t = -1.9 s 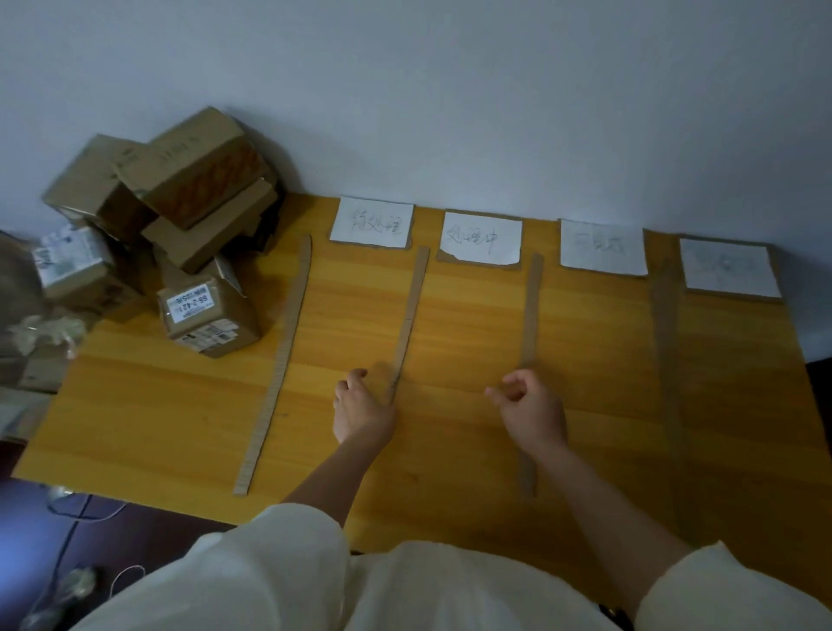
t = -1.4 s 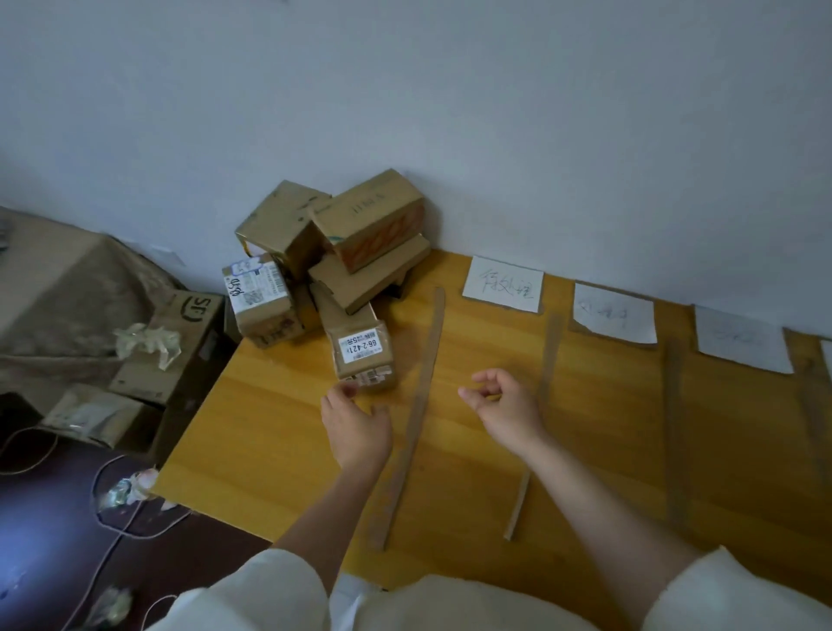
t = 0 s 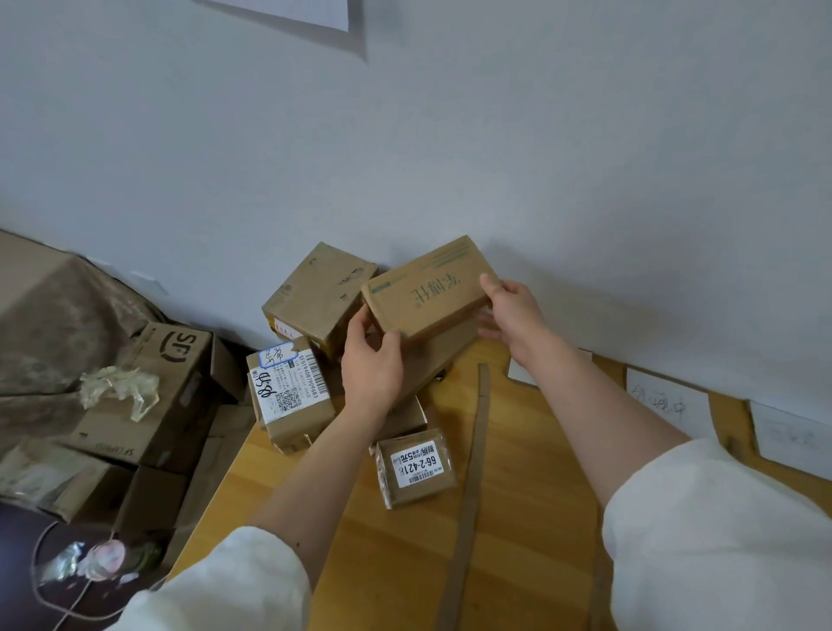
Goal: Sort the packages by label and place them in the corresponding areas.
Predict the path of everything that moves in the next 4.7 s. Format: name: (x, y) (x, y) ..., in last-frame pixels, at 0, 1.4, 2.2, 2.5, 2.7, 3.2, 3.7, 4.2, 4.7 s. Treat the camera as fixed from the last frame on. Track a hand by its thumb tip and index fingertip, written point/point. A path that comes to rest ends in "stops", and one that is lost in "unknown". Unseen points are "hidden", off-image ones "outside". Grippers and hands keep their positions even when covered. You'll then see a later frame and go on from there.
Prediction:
long cardboard box with orange print: (429, 291) (593, 435) (644, 517) (644, 526) (623, 493) (596, 467) (613, 490) (704, 532) outside
left hand: (395, 327)/(369, 302) (495, 401)/(524, 401) (618, 489)/(601, 464) (645, 564)/(621, 509) (619, 531)/(593, 496) (603, 506)/(574, 487) (627, 531)/(591, 510) (700, 548)/(670, 543) (739, 583)/(692, 563)
right hand: (484, 276)/(488, 283) (742, 474)/(678, 443) (753, 507)/(708, 481) (745, 477)/(705, 466) (764, 470)/(731, 459) (662, 541)/(639, 529) (668, 573)/(651, 552) (787, 614)/(759, 608) outside

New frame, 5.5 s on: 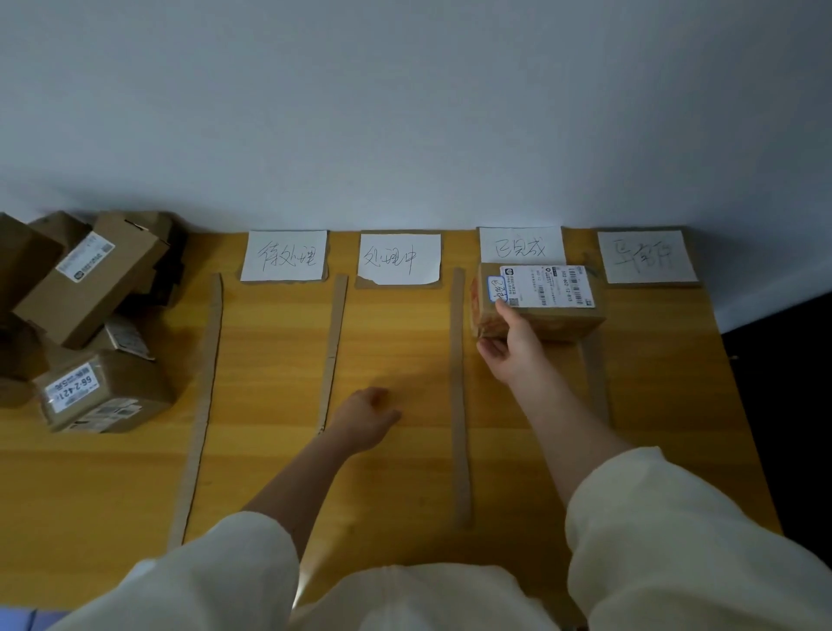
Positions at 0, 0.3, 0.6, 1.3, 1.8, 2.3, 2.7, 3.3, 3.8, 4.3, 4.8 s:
small box with 66-2-421 label: (101, 390) (101, 390) (101, 390) (101, 390) (101, 390) (106, 391) (122, 387) (169, 368) (233, 434) (260, 384) (276, 340)
left hand: (400, 409)/(384, 389) (402, 413)/(385, 393) (398, 416)/(389, 403) (219, 440)/(225, 434) (87, 458)/(96, 446) (78, 464)/(85, 441) (69, 457)/(81, 438) (32, 393)/(84, 378) (80, 459)/(143, 371) (168, 423)/(187, 376) (187, 384)/(225, 378)
right hand: (490, 300)/(496, 322) (496, 305)/(496, 325) (474, 341)/(473, 351) (265, 415)/(273, 422) (94, 423)/(119, 378) (76, 422)/(55, 351) (71, 435)/(112, 359) (102, 412)/(172, 390) (154, 423)/(219, 346) (197, 366)/(286, 339) (206, 394)/(230, 385)

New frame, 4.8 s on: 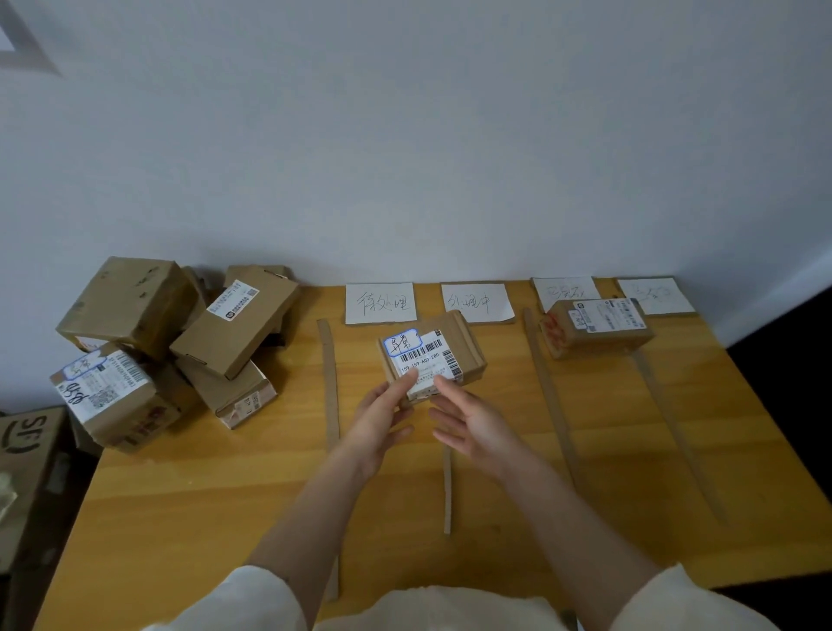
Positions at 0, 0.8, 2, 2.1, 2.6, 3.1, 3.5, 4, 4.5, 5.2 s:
small box with 66-2-421 label: (432, 355) (603, 370) (686, 334) stops
small box with QR label and handwritten number: (114, 396) (114, 396) (114, 396) (114, 396) (114, 396) (114, 396) (114, 396) (114, 396) (103, 388) (137, 400)
left hand: (417, 374)/(412, 381) (516, 387)/(502, 388) (557, 386)/(534, 378) (557, 388)/(533, 381) (551, 386)/(539, 384) (483, 409)/(479, 410) (363, 437)/(363, 436) (215, 470)/(202, 470) (115, 469)/(86, 434) (105, 424)/(106, 417)
right hand: (433, 381)/(431, 381) (629, 373)/(606, 380) (710, 333)/(693, 340) (711, 335)/(693, 343) (670, 352)/(664, 357) (539, 384)/(541, 401) (405, 420)/(407, 432) (236, 443)/(254, 442) (69, 430)/(151, 361) (98, 460)/(151, 387)

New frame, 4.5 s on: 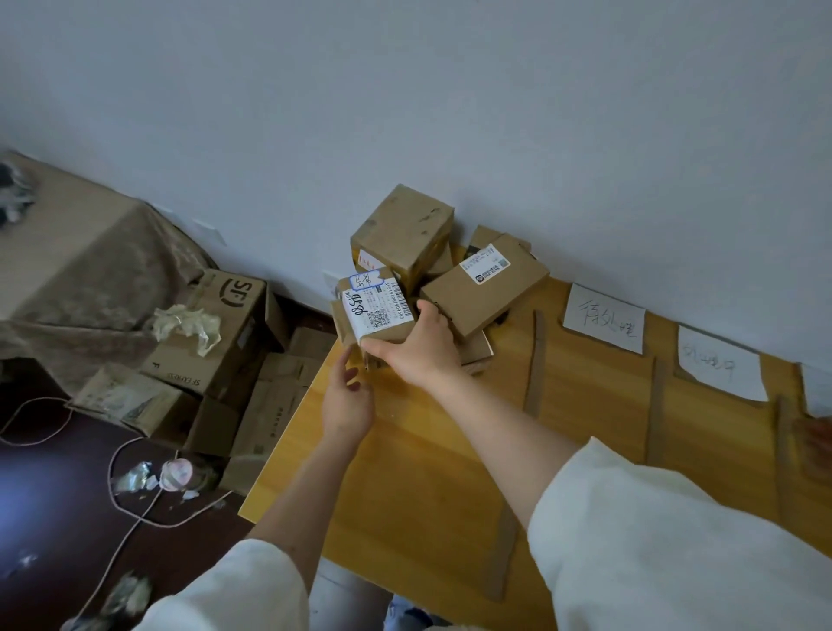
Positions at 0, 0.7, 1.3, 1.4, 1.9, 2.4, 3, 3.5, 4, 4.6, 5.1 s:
small box with QR label and handwritten number: (377, 310) (422, 341) (499, 383) (512, 388) (592, 414) (722, 459) outside outside outside outside outside
left hand: (363, 384)/(348, 342) (400, 354)/(381, 340) (485, 393)/(478, 376) (500, 398)/(492, 378) (586, 423)/(572, 399) (746, 476)/(707, 446) (822, 558)/(766, 523) (812, 568)/(756, 529) (812, 572)/(766, 539) (793, 552)/(768, 535) (626, 477)/(617, 468)
right hand: (361, 342)/(421, 301) (397, 388)/(440, 335) (517, 411)/(514, 409) (536, 416)/(527, 412) (615, 458)/(591, 446) (786, 516)/(747, 500) outside outside outside outside (708, 473)/(708, 498)

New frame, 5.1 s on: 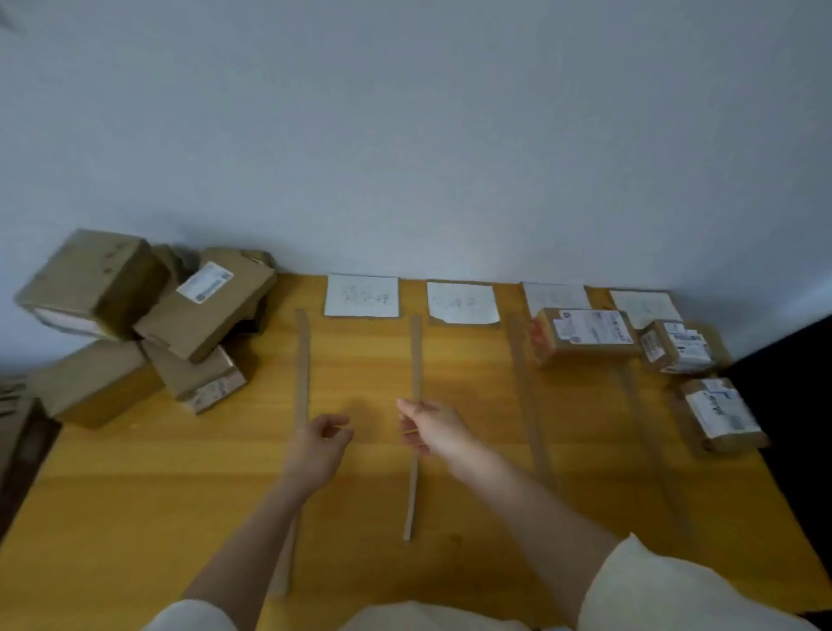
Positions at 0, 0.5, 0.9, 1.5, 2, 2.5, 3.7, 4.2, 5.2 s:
flat cardboard box: (205, 302) (205, 302) (221, 305) (228, 305) (237, 293) (277, 332) (299, 328) (447, 362) (588, 433)
left hand: (349, 428)/(348, 423) (158, 385)/(161, 379) (150, 356)/(136, 333) (159, 349)/(151, 327) (115, 308)/(151, 310) (183, 320)/(212, 332) (279, 350)/(291, 347) (401, 416)/(399, 400) (486, 434)/(472, 415)
right hand: (396, 398)/(397, 418) (228, 354)/(234, 364) (205, 321)/(215, 331) (204, 314)/(219, 327) (235, 312)/(236, 290) (297, 333)/(280, 305) (352, 340)/(360, 338) (473, 380)/(468, 379) (635, 405)/(616, 412)

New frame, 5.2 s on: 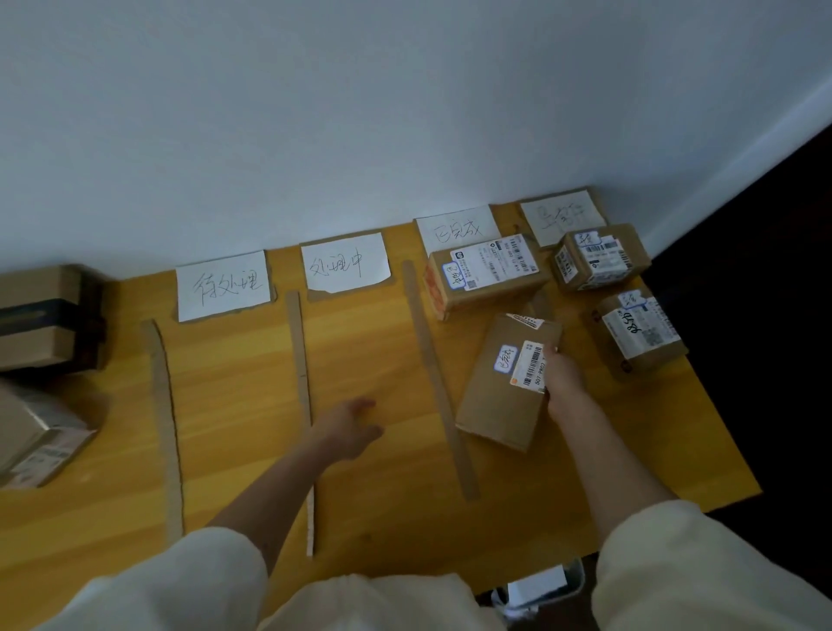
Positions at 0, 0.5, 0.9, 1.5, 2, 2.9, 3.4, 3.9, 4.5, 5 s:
small box with red-and-white tape: (39, 436) (39, 436) (39, 436) (39, 436) (39, 436) (17, 428) (23, 439) (59, 440) (115, 428) (124, 441)
left hand: (383, 423)/(371, 399) (385, 422)/(374, 403) (385, 423)/(376, 409) (270, 449)/(273, 439) (59, 512)/(66, 502) (11, 554)/(10, 519) outside outside outside/(3, 429) outside/(32, 447)
right hand: (548, 346)/(530, 357) (485, 365)/(524, 335) (485, 355)/(512, 333) (306, 458)/(332, 473) (80, 494)/(121, 465) outside/(27, 411) outside/(29, 478) outside/(71, 468) (134, 423)/(149, 425) (141, 435)/(141, 434)

